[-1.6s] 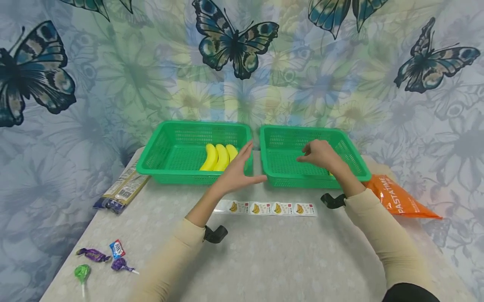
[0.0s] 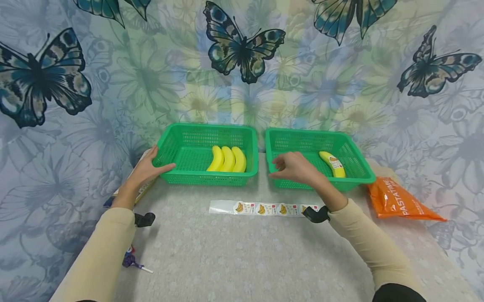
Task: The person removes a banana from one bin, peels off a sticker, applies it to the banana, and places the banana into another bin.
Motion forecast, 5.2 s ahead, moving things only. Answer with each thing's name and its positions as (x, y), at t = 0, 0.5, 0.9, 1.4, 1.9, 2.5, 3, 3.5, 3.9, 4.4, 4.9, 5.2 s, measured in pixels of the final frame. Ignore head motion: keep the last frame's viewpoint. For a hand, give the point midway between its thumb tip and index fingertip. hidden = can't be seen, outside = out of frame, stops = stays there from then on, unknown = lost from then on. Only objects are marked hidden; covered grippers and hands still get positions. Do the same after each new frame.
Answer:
yellow banana: (217, 159) (217, 159) (217, 159) (217, 159) (217, 159) (217, 159) (214, 161) (214, 161) (214, 160) (216, 153) (224, 145) (233, 145)
right hand: (264, 171) (244, 158) (225, 151) (215, 142) (213, 142) (212, 152) (207, 157) (207, 158) (207, 155) (211, 148) (219, 140) (228, 140)

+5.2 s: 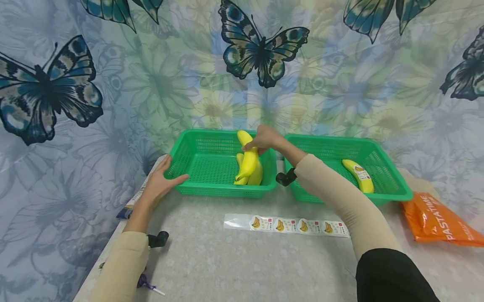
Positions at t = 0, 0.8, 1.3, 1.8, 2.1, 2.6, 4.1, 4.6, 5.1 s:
yellow banana: (250, 157) (279, 172) (295, 213) (299, 251) (299, 263) (299, 269) stops
right hand: (244, 148) (271, 168) (285, 203) (289, 237) (290, 252) (291, 259) stops

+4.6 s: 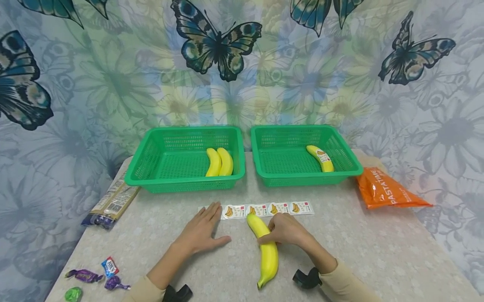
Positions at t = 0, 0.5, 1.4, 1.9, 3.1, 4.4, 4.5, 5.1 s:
white sticker with banana picture: (234, 211) (234, 211) (234, 211) hidden (230, 209) (246, 203) (248, 203) (259, 208)
right hand: (261, 241) (260, 241) (234, 214) (218, 208) (223, 205) (240, 196) (242, 196) (255, 201)

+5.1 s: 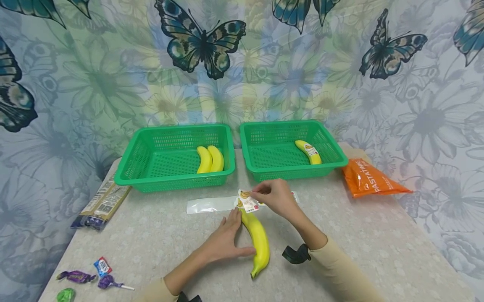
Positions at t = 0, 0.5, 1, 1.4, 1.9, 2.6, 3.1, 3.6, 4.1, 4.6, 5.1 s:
white sticker with banana picture: (249, 201) (256, 220) (257, 230) stops
right hand: (245, 195) (252, 212) (253, 223) stops

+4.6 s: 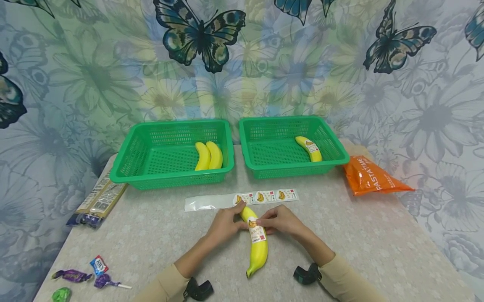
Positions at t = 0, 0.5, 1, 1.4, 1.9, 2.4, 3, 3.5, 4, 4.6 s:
yellow banana: (259, 240) (259, 240) (259, 240) (258, 240) (258, 240) (259, 240) (259, 239) (259, 238) (263, 233) (285, 201)
white sticker with banana picture: (256, 230) (256, 230) (256, 231) (256, 231) (256, 230) (257, 230) (256, 229) (255, 229) (260, 224) (282, 192)
left hand: (242, 214) (243, 224) (244, 225) (243, 225) (247, 188) (251, 153) stops
right hand: (251, 223) (251, 223) (252, 229) (251, 228) (251, 228) (251, 229) (250, 227) (250, 227) (255, 223) (276, 189)

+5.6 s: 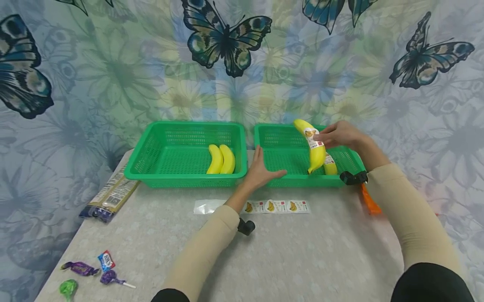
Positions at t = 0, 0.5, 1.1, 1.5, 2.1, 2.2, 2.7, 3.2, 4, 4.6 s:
yellow banana: (315, 146) (317, 151) (316, 159) stops
white sticker with banana picture: (314, 138) (315, 146) (314, 155) (314, 157) (313, 157) (313, 157) (314, 156) (316, 159) (316, 159) hidden
right hand: (308, 138) (310, 145) (310, 155) (309, 156) (311, 160) (310, 161) (310, 155) (312, 151) (309, 153) (292, 161)

